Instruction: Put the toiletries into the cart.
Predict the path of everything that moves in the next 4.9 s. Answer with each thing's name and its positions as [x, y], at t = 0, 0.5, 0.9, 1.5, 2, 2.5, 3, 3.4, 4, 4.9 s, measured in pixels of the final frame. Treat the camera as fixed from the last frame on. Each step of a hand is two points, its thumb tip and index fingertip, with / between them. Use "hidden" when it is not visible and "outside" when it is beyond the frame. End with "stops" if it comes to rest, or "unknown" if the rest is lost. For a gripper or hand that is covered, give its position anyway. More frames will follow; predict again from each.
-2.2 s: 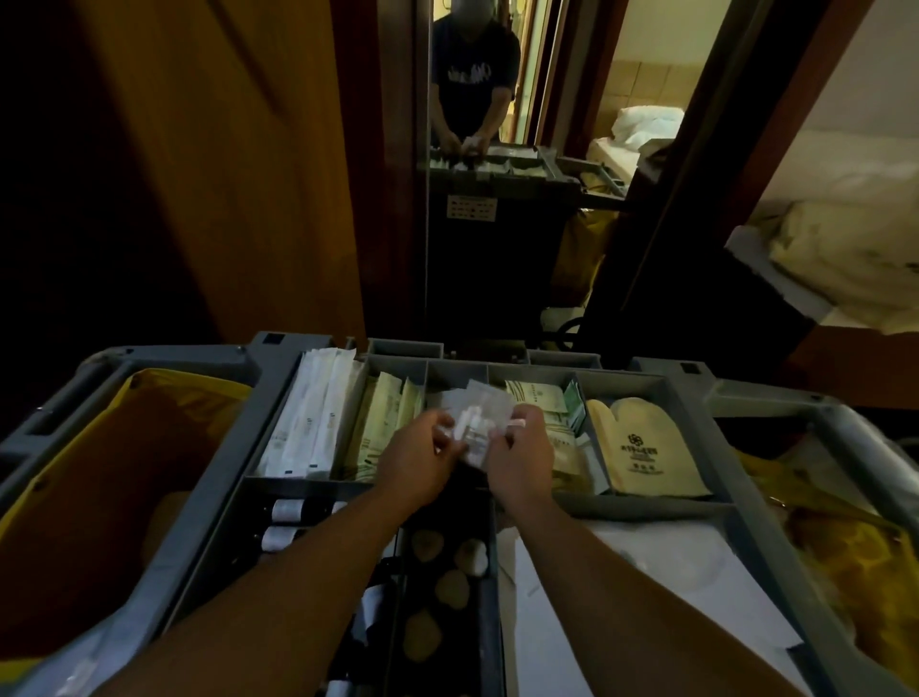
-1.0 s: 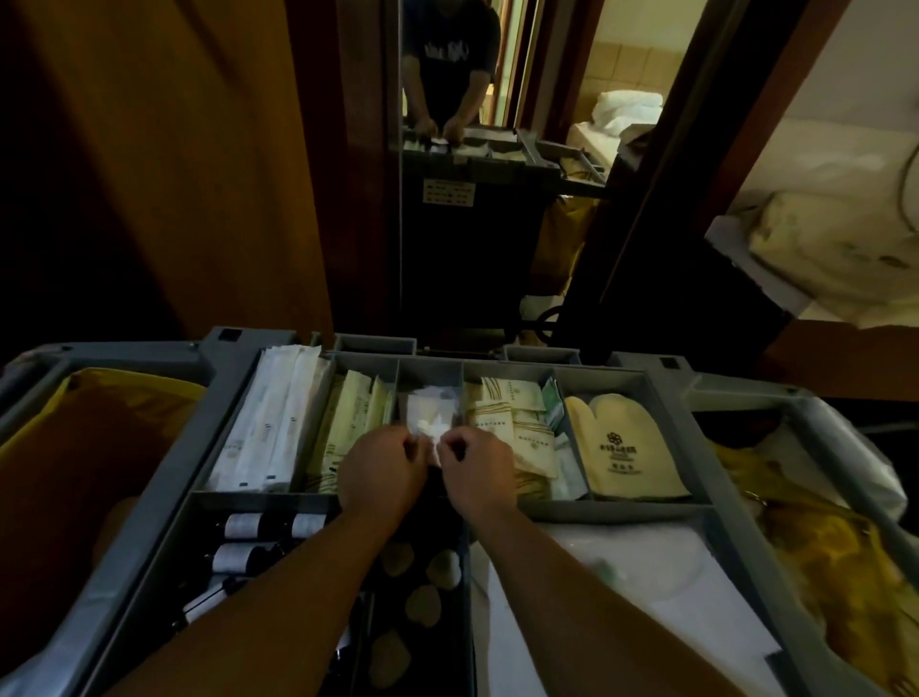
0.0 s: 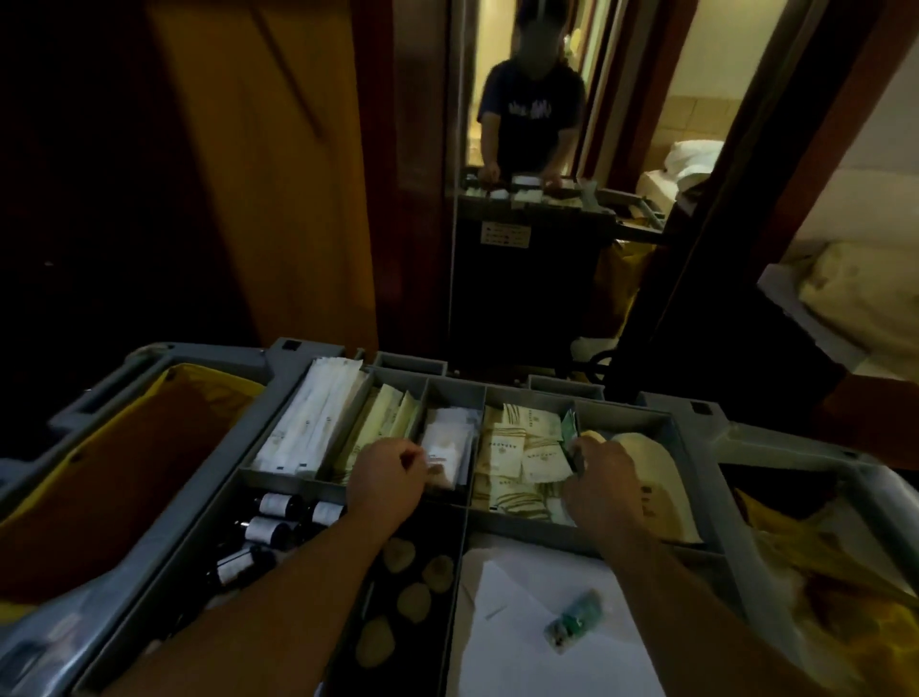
left hand: [421, 458]/[422, 468] [234, 540]/[172, 503] unknown
right hand: [571, 478]/[565, 446] [271, 516]/[274, 432] unknown

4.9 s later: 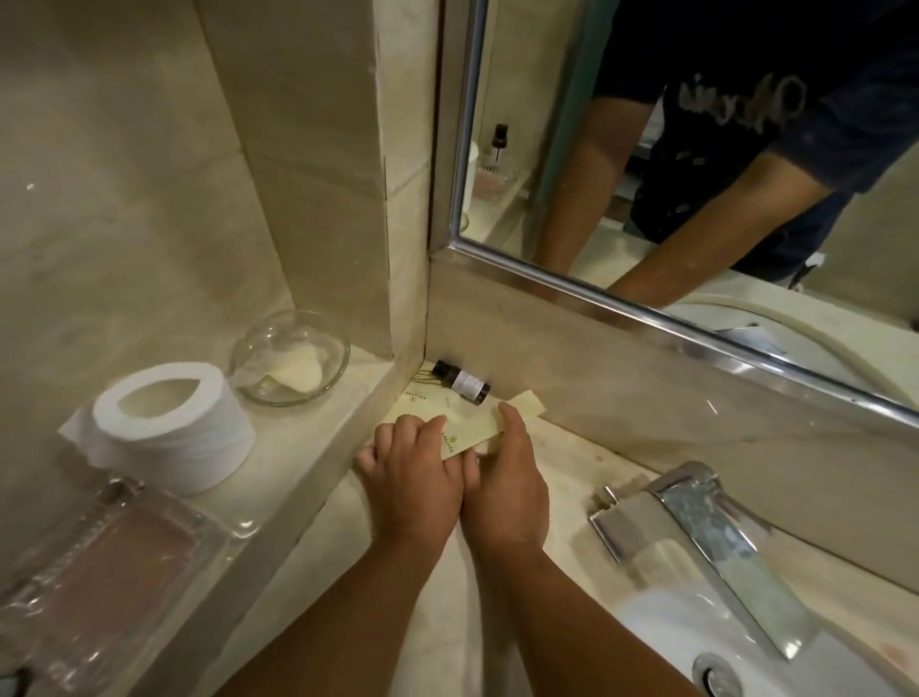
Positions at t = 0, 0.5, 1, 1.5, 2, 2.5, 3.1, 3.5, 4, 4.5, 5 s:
long pale yellow packet: [485, 423] [441, 480] outside hidden hidden hidden hidden hidden hidden hidden hidden
small round white soap: [502, 494] [516, 520] outside hidden hidden hidden hidden hidden hidden hidden hidden
left hand: [452, 452]/[441, 426] [440, 527]/[429, 539] outside unknown
right hand: [478, 449]/[505, 403] [518, 528]/[536, 478] unknown

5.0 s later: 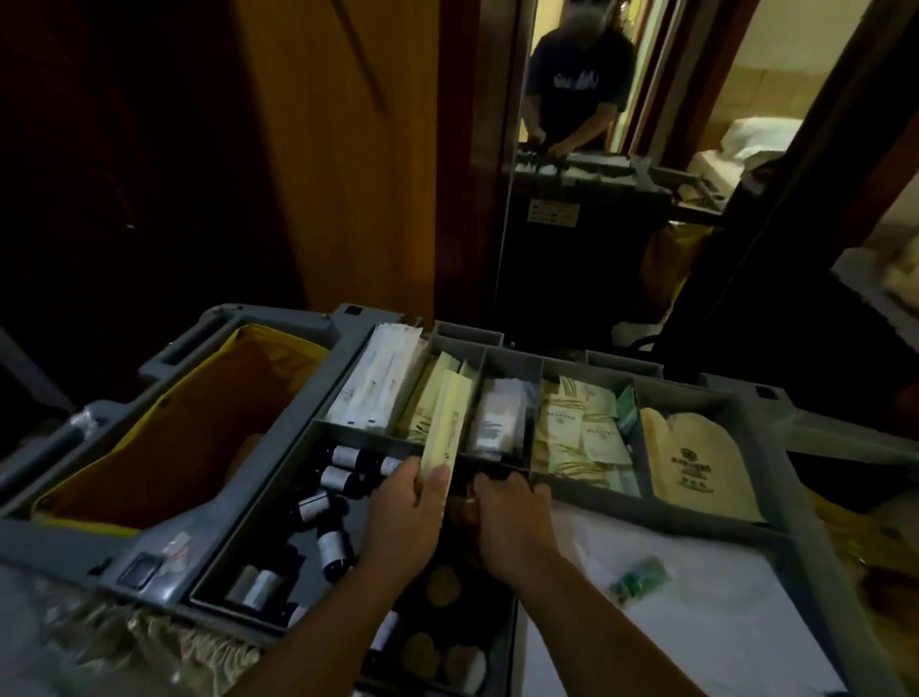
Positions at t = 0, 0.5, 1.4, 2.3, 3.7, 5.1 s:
long pale yellow packet: [447, 428] [456, 381] [435, 383] [530, 451] hidden hidden
left hand: [439, 464]/[438, 491] [430, 429]/[430, 423] [413, 419]/[414, 426] [134, 662]/[30, 633] unknown
right hand: [475, 530]/[475, 496] [453, 361]/[462, 364] [432, 389]/[439, 370] [134, 630]/[108, 473] unknown

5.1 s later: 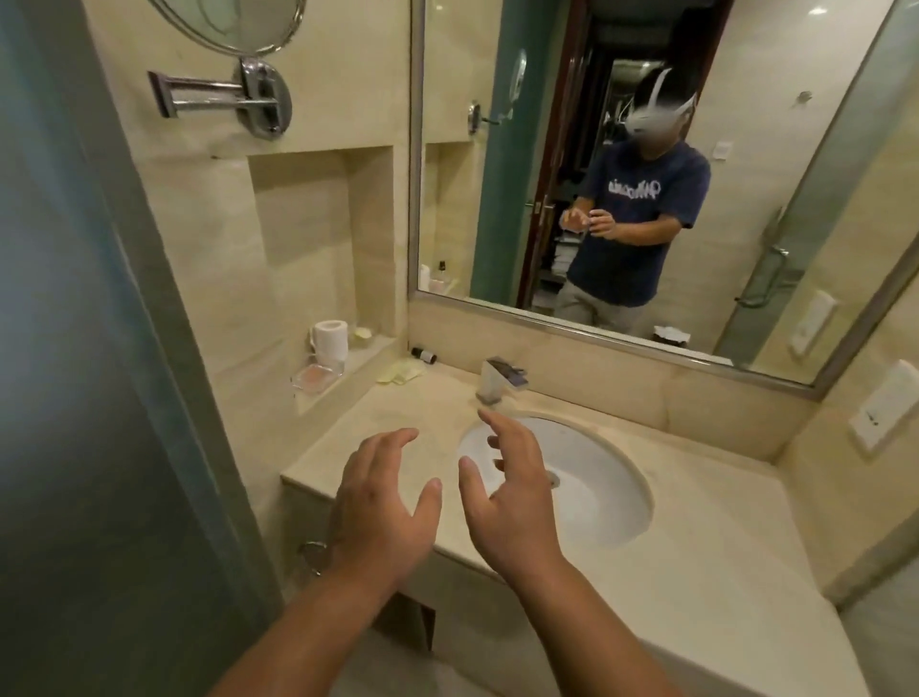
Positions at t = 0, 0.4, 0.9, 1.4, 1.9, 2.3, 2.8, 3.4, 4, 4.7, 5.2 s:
long pale yellow striped packet: [392, 372] [392, 372] [392, 372] [392, 372] [378, 383] [397, 354] [335, 269] outside hidden hidden hidden
square cream sachet: [408, 374] [408, 374] [408, 374] [408, 374] [420, 377] [433, 352] [399, 268] outside hidden hidden hidden
left hand: [439, 476]/[418, 427] [411, 377]/[398, 352] [399, 412]/[394, 397] [395, 382]/[390, 378] [380, 383]/[380, 381] [386, 359]/[374, 349] [343, 304]/[341, 298] outside unknown
right hand: [461, 456]/[476, 406] [429, 374]/[437, 344] [410, 399]/[420, 381] [407, 377]/[404, 366] [416, 372]/[423, 369] [431, 353]/[444, 345] [411, 276]/[408, 286] outside unknown

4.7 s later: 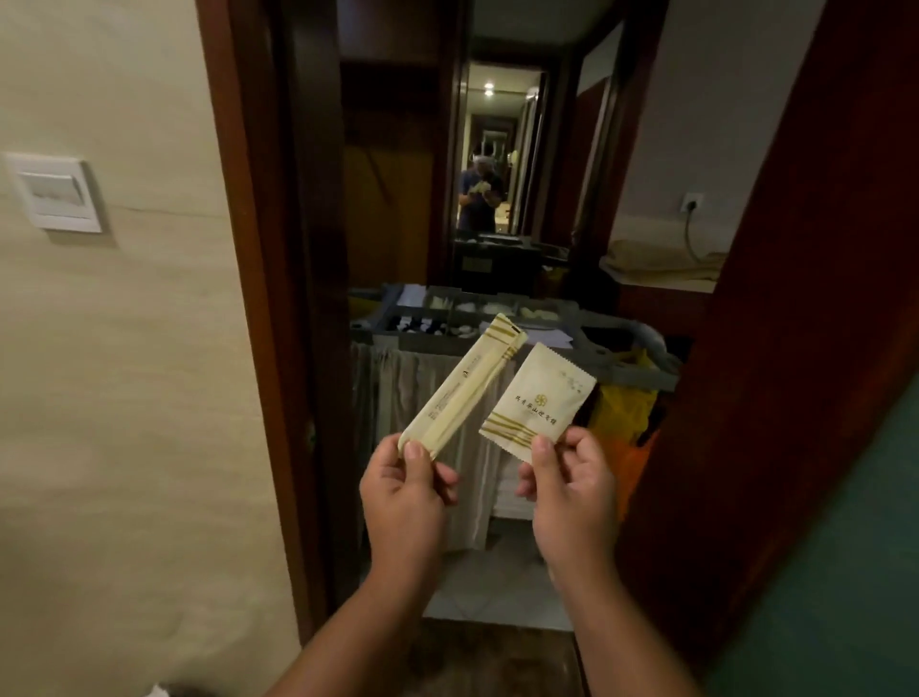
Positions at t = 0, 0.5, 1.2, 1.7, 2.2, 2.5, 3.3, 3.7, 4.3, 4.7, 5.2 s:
long pale yellow striped packet: [461, 388] [443, 293] [469, 255] [453, 261] [432, 285] [434, 283] [433, 298] hidden hidden hidden hidden
square cream sachet: [537, 404] [488, 307] [498, 258] [490, 270] [488, 307] [488, 307] [486, 308] [486, 308] hidden hidden hidden
left hand: [412, 433]/[435, 426] [418, 316]/[430, 316] [453, 268]/[461, 275] [439, 270]/[446, 274] [423, 292]/[429, 295] [426, 290]/[428, 291] [430, 301]/[430, 304] [419, 274]/[417, 274] [386, 246]/[390, 237] [374, 291]/[373, 287] [352, 588]/[351, 629]
right hand: [536, 432]/[534, 431] [486, 317]/[483, 315] [500, 263]/[498, 262] [493, 273]/[491, 273] [487, 303]/[489, 301] [445, 272]/[445, 277] [438, 292]/[436, 293] [424, 270]/[421, 265] [383, 242]/[382, 226] [361, 284]/[349, 270] [309, 573]/[280, 558]

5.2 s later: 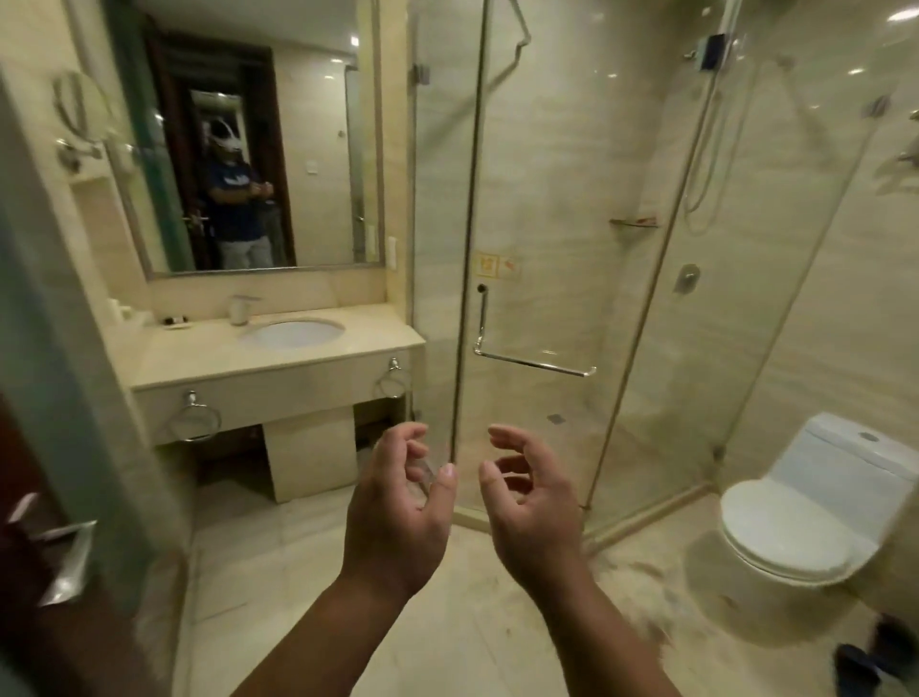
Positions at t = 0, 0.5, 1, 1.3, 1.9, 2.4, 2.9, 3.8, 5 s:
square cream sachet: [177, 326] [177, 326] [177, 326] [177, 326] [177, 326] [177, 326] [177, 326] [170, 316] [136, 247]
small dark bottle with white label: [175, 319] [175, 319] [175, 319] [175, 319] [175, 319] [175, 319] [168, 318] [184, 314] [117, 242]
left hand: [452, 465]/[430, 430] [324, 367]/[303, 350] [241, 312]/[224, 301] [227, 300]/[212, 290] [199, 305]/[185, 300] [191, 331]/[174, 323] [176, 322]/[166, 320] [164, 318]/[162, 314] [138, 254]/[142, 252]
right hand: [482, 464]/[488, 432] [346, 363]/[342, 344] [262, 311]/[258, 299] [245, 295]/[242, 286] [210, 299]/[208, 291] [194, 326]/[196, 318] [176, 313]/[171, 310] [184, 309]/[185, 316] [142, 246]/[137, 245]

